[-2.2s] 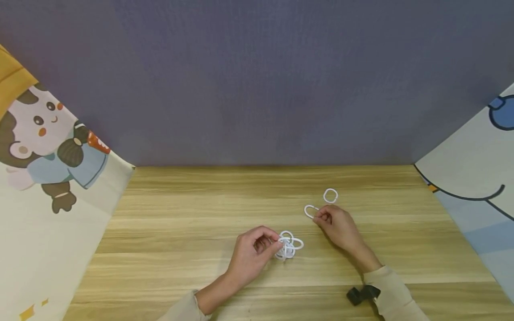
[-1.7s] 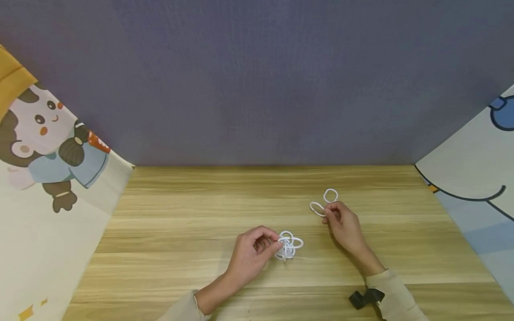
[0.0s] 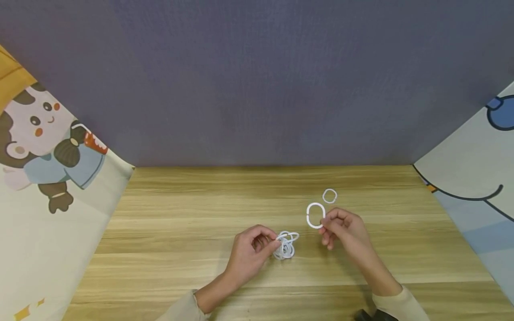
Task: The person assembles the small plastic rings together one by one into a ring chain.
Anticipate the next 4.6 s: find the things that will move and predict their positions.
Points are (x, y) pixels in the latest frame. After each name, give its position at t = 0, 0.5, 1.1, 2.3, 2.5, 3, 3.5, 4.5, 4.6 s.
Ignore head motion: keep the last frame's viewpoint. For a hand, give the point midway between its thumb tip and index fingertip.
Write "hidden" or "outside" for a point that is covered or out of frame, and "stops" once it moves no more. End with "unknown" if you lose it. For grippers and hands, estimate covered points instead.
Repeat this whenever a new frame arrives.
white plastic ring: (316, 216) (303, 229) (295, 234) (302, 241) (302, 241) (301, 245) (302, 249) (297, 244) (297, 244)
left hand: (281, 244) (280, 244) (280, 245) (277, 243) (278, 243) (285, 247) (294, 250) (286, 247) (286, 248)
right hand: (325, 225) (315, 239) (305, 245) (309, 233) (308, 233) (312, 238) (311, 241) (331, 204) (332, 203)

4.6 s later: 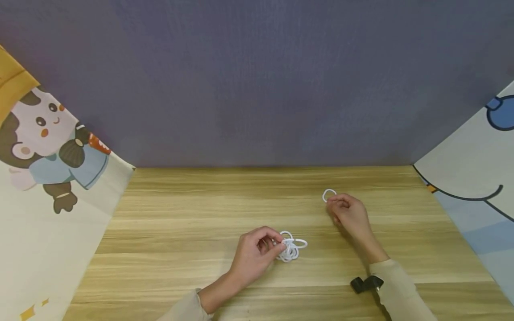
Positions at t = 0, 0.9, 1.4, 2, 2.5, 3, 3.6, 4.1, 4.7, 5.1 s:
white plastic ring: (297, 243) (296, 245) (296, 246) (295, 246) (294, 244) (292, 239) stops
white plastic ring: (329, 196) (329, 195) (323, 197) (327, 196) (327, 197) (321, 203) (312, 214) (299, 228) (294, 231) (301, 230)
right hand: (332, 203) (327, 203) (326, 205) (331, 205) (335, 205) (331, 211) (324, 223) (312, 239) (309, 243) (313, 240)

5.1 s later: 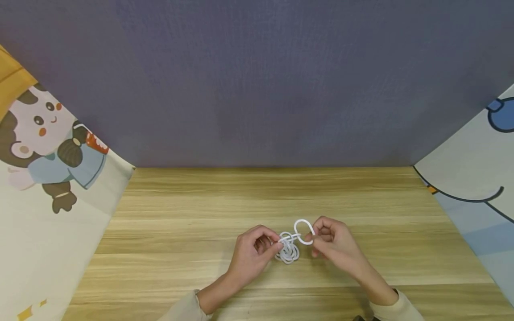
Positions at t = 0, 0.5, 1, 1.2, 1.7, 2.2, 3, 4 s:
white plastic ring chain: (288, 249) (289, 249) (292, 246) (294, 246) (296, 240) (294, 247) (282, 233) (283, 225)
white plastic ring: (304, 232) (308, 236) (315, 228) (318, 226) (323, 217) (324, 220) (340, 211) (345, 209)
left hand: (283, 246) (284, 247) (282, 243) (279, 238) (288, 227) (276, 234) (234, 222) (221, 222)
right hand: (315, 241) (319, 232) (323, 220) (325, 218) (331, 208) (333, 211) (348, 204) (354, 201)

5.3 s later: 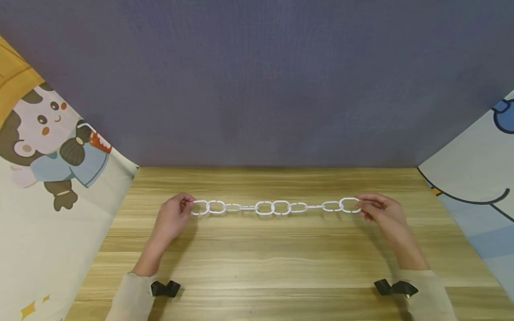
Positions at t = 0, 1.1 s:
white plastic ring: (350, 205) (335, 205)
right hand: (360, 201) (345, 204)

